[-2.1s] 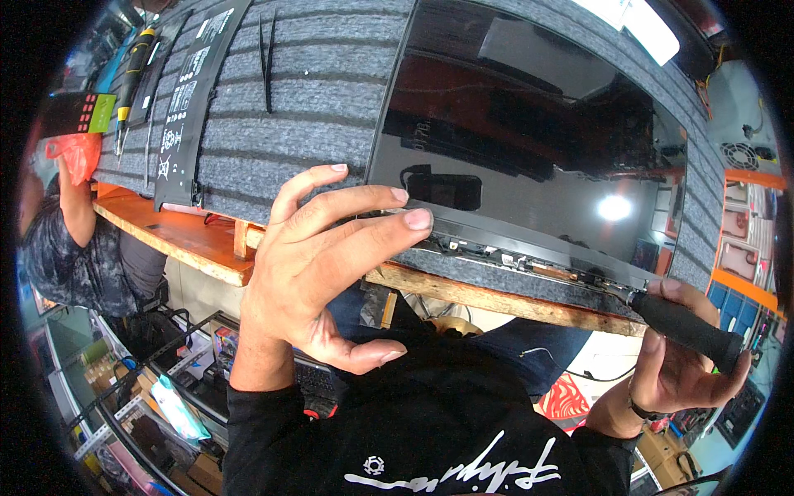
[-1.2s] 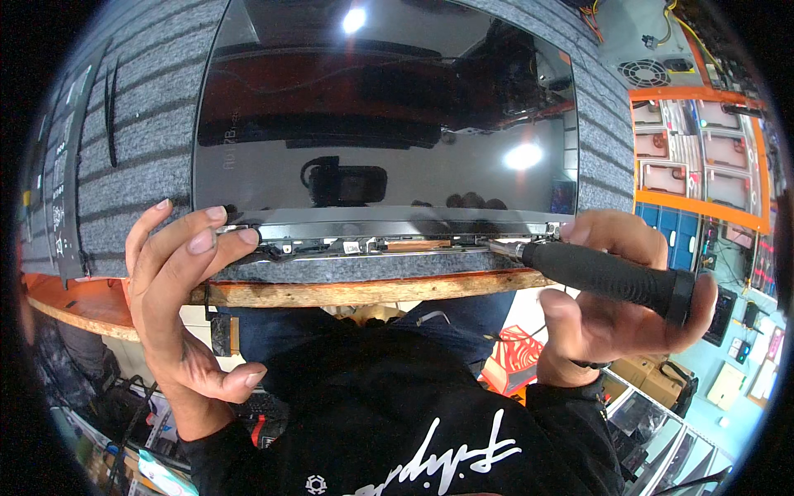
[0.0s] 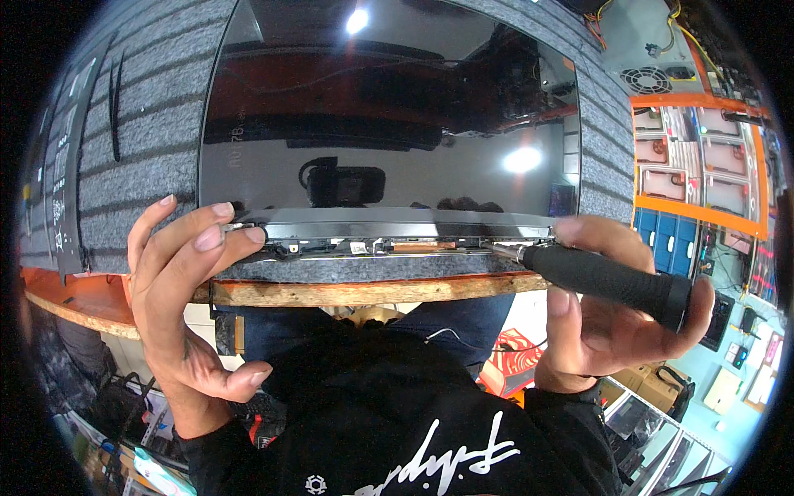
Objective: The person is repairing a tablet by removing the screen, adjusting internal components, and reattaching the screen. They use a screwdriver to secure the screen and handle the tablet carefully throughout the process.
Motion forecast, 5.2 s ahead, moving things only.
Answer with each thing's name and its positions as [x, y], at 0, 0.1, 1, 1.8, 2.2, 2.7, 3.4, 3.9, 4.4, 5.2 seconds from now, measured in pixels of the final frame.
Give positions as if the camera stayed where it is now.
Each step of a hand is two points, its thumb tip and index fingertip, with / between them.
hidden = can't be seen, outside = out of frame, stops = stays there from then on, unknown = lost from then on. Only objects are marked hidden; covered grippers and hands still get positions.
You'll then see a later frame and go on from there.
black-handled screwdriver: [589, 274] [590, 280] [582, 277] [661, 203] [649, 200] [668, 223] hidden hidden hidden [484, 232]
tiny screw: hidden hidden hidden hidden hidden hidden [229, 388] outside outside [298, 295]
left hand: [289, 365]/[219, 229] [289, 366]/[219, 231] [285, 355]/[251, 235] unknown
right hand: [527, 302]/[708, 286] [531, 296]/[708, 294] [553, 282]/[704, 292] [666, 217]/[696, 205] [659, 215]/[685, 201] [674, 237]/[703, 224] unknown

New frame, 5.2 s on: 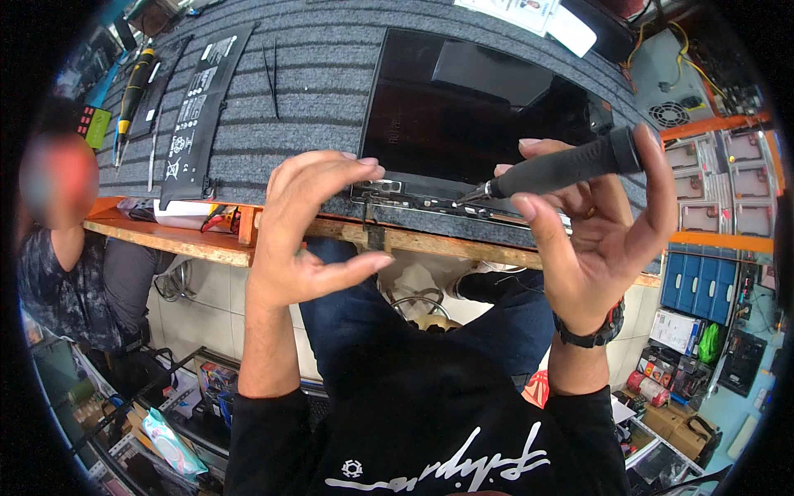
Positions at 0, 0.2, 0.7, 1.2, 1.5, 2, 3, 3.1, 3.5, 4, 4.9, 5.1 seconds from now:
black-handled screwdriver: [556, 170] [518, 177] [487, 173] [481, 173] [480, 176] [477, 172] [441, 144] [438, 142] [430, 168] [476, 184] [479, 182] [526, 184]
left hand: [379, 255]/[366, 169] [384, 280]/[373, 184] [387, 281]/[380, 204] [398, 270]/[401, 192] [399, 271]/[402, 193] [399, 271]/[402, 189] [386, 270]/[385, 192] [382, 269]/[378, 191] [388, 266]/[386, 187] [395, 265]/[398, 188] [400, 261]/[407, 186] [399, 259]/[405, 184]
right hand: [522, 198]/[638, 119] [488, 207]/[590, 115] [464, 213]/[523, 106] [465, 212]/[510, 99] [465, 211]/[497, 99] [451, 213]/[490, 95] [430, 215]/[430, 137] [425, 212]/[418, 131] [435, 201]/[442, 106] [445, 214]/[492, 120] [451, 212]/[478, 127] [491, 213]/[644, 123]

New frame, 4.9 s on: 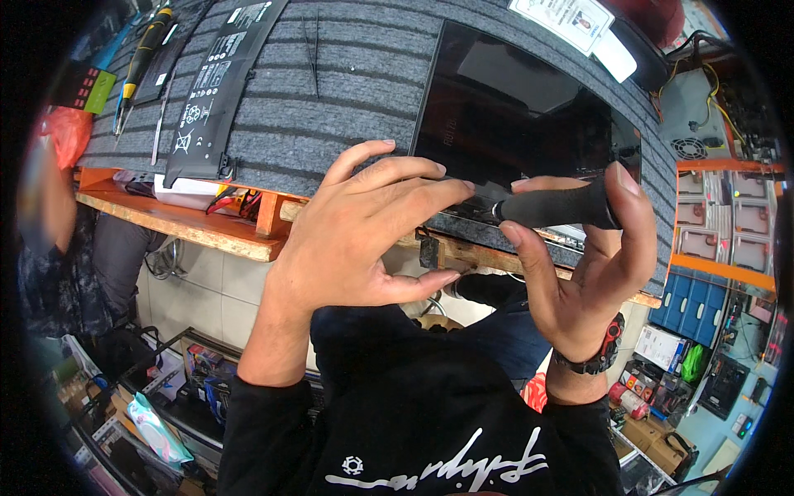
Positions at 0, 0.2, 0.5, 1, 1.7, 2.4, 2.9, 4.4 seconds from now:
black-handled screwdriver: [550, 207] [605, 223] [736, 283] [669, 216] [670, 208] [662, 223] [661, 223] [678, 237]
small black hinge cover on cable: [428, 252] [428, 252] [428, 252] [428, 252] [428, 252] [428, 252] [370, 213] [370, 203]
left hand: [439, 269]/[459, 194] [437, 267]/[458, 191] [436, 277]/[452, 184] [355, 283]/[341, 275] unknown
right hand: [507, 229]/[570, 158] [560, 241]/[710, 195] unknown

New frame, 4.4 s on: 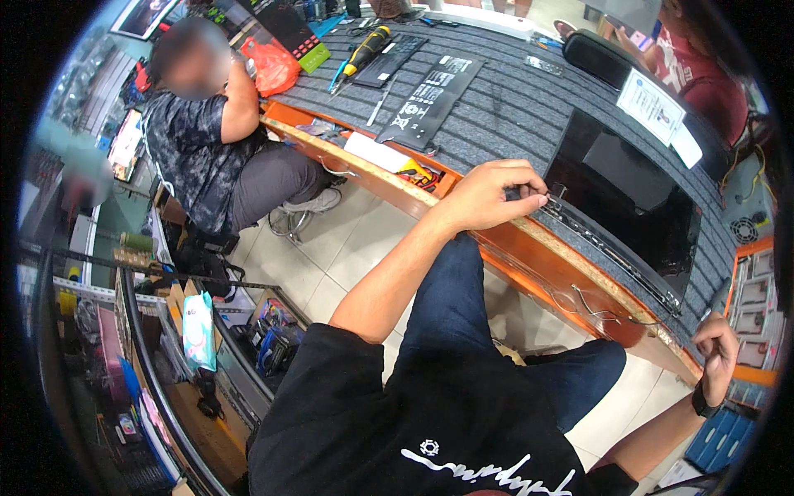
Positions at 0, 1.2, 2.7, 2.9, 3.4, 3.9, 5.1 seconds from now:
left hand: [541, 203]/[539, 196] [536, 202]/[533, 192] [527, 208]/[530, 193] [529, 208]/[535, 191] [519, 202]/[529, 189] stops
right hand: [715, 353]/[701, 347] [697, 311]/[700, 301] [672, 320]/[679, 308] [672, 321]/[682, 305] [668, 320]/[681, 304] [668, 316]/[678, 306] [664, 319]/[656, 285]

